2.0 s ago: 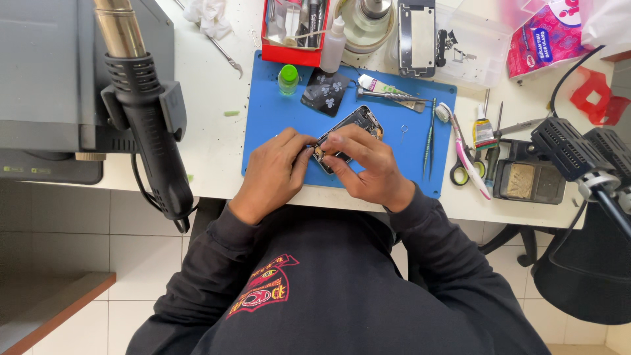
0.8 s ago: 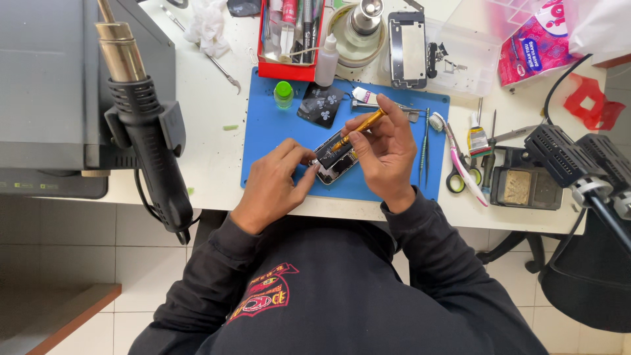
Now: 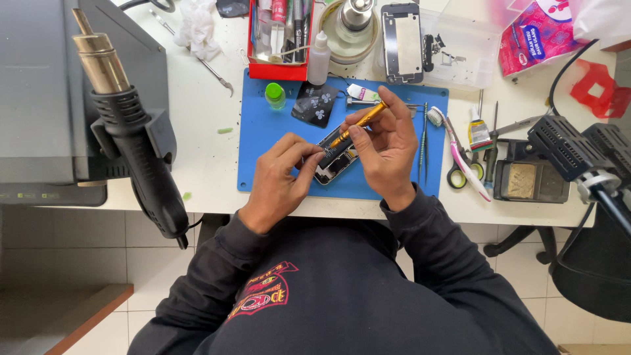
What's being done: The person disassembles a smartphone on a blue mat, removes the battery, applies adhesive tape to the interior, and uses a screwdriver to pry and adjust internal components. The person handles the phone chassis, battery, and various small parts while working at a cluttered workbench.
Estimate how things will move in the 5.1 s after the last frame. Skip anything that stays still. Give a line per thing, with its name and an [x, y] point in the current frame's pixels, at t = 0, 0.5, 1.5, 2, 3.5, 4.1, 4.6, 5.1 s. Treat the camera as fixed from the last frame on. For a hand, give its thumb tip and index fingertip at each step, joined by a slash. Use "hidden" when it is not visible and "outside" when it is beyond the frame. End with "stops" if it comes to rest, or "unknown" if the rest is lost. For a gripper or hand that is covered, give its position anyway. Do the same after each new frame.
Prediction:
opened smartphone chassis: [339, 156] [338, 150] [339, 150] [338, 149] [349, 137] stops
gold screwdriver: [359, 123] [366, 121] [361, 118] [360, 118] [403, 125] [452, 116] stops
small metal shield bracket: [322, 172] [322, 172] [319, 167] [319, 167] hidden [393, 132] [409, 113] [465, 75]
left hand: [321, 151]/[322, 154] [307, 158]/[312, 150] [312, 171]/[314, 171] [312, 169]/[309, 164] [347, 144]/[346, 145] [395, 128]/[393, 136] [402, 118]/[405, 121] [413, 137]/[414, 127]
right hand: [352, 129]/[382, 89] [362, 122]/[392, 85] [357, 120]/[378, 84] [357, 121]/[378, 84] [386, 135]/[398, 110] [390, 144]/[399, 132] [411, 125]/[415, 117] [465, 90]/[470, 83]

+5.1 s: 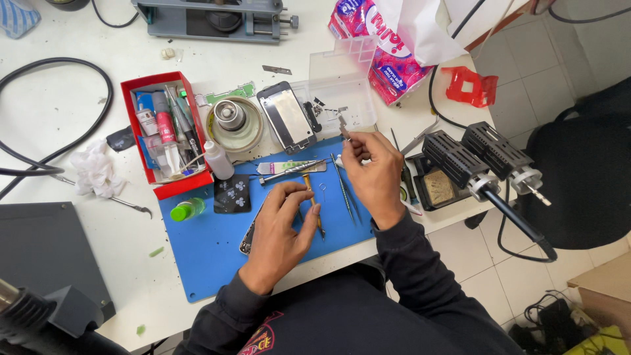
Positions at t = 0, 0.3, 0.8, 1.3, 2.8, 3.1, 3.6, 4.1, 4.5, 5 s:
opened smartphone chassis: [258, 225] [258, 225] [258, 225] [277, 218] [268, 226] [270, 224] stops
small metal shield bracket: [344, 128] [352, 112] [345, 109] stops
left hand: [316, 204]/[314, 194] [320, 207]/[318, 197] [328, 204]/[328, 190] [287, 214]/[284, 200] [269, 262]/[244, 232] [270, 260]/[244, 229] [272, 259]/[248, 227] [272, 260]/[247, 228] [272, 261]/[246, 228] [269, 255]/[249, 226]
right hand: [348, 141]/[350, 135] [354, 126]/[356, 123] [349, 127]/[357, 122] [319, 181]/[322, 170] [269, 237]/[273, 206] [262, 236]/[274, 203] [262, 228]/[277, 202] [264, 229]/[279, 204] [265, 231]/[275, 205] [294, 173]/[290, 166]

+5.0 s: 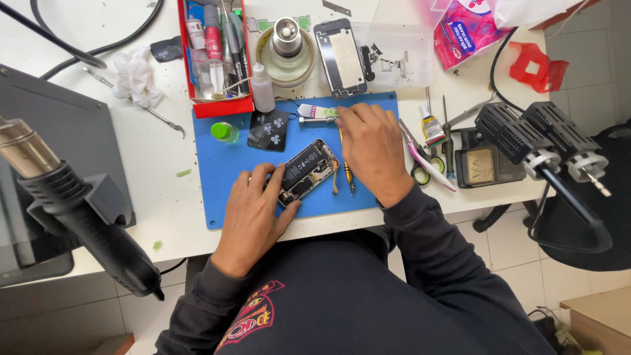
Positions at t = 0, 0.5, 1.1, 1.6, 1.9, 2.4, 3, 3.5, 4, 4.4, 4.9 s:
black phone battery: [302, 166] [302, 166] [302, 166] [302, 166] [302, 166] [302, 166] [302, 166] [294, 176] [287, 172] [326, 126] [312, 119]
flat metal pry tool with white label: [321, 112] [323, 113] [328, 119] [321, 134] [315, 136] [305, 130] [296, 136] [295, 139] [299, 162] [351, 120] [332, 112]
right hand: [340, 121]/[337, 113] [338, 118]/[338, 114] [341, 123]/[345, 121] [317, 140]/[315, 137] [315, 140]/[307, 140] [306, 135]/[300, 135] [295, 147]/[289, 151] [293, 154]/[285, 154] [296, 171]/[292, 166] [342, 123]/[342, 121] [328, 112]/[326, 110]

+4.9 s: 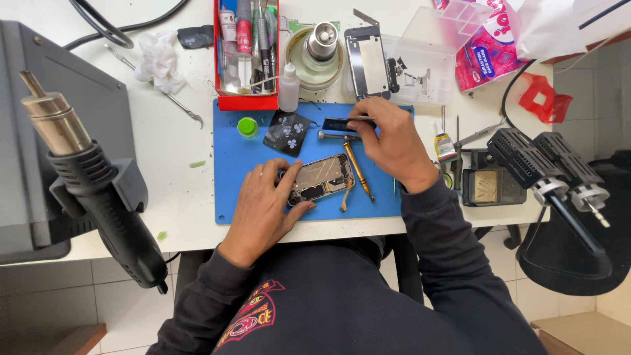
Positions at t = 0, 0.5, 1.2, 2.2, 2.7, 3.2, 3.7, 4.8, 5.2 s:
opened smartphone chassis: [319, 178] [320, 181] [317, 179] hidden hidden [300, 195] [309, 184] [323, 176] [316, 179]
flat metal pry tool with white label: [357, 118] [353, 128] [363, 150] [292, 186] [298, 167] [289, 157] [313, 147] [334, 184] [337, 183]
left hand: [311, 201]/[300, 163] [311, 201]/[303, 161] [310, 203]/[297, 156] [306, 196]/[296, 203] [303, 196]/[302, 201] [301, 207]/[296, 200] [303, 199]/[300, 183] [318, 197]/[313, 182] [300, 208]/[285, 158]
right hand: [352, 118]/[352, 116] [355, 119]/[348, 119] [345, 146]/[338, 149] [284, 193]/[290, 196] [281, 190]/[275, 196] [268, 161]/[279, 175] [300, 145]/[294, 146] [337, 192]/[337, 177] [338, 191]/[337, 180]

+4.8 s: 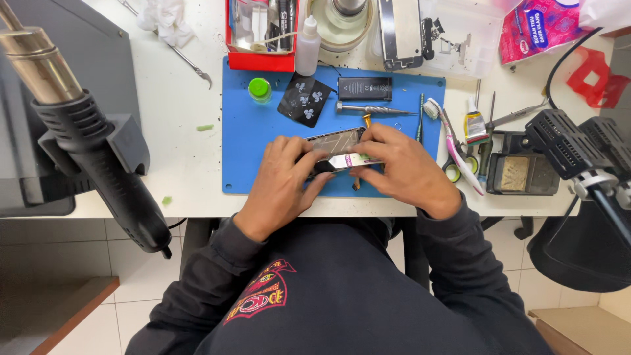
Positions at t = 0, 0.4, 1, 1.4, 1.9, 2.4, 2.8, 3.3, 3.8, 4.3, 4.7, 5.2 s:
left hand: [330, 173]/[326, 156] [311, 183]/[298, 128] [309, 179]/[302, 128] [309, 174]/[296, 124] [302, 165]/[296, 146] [294, 156]/[295, 155] [290, 158]/[293, 155] [296, 156]/[293, 158] [295, 155]/[292, 160] [289, 161]/[289, 155] [290, 160]/[296, 145] [289, 154]/[295, 149]
right hand: [351, 169]/[352, 153] [352, 168]/[351, 155] [354, 168]/[351, 155] [352, 168]/[349, 158] [345, 164]/[347, 157] [344, 164]/[347, 155] [343, 163]/[347, 157] [342, 164]/[344, 156] [344, 164]/[344, 155] [344, 163]/[344, 155] [343, 163]/[342, 152] [344, 164]/[341, 146]

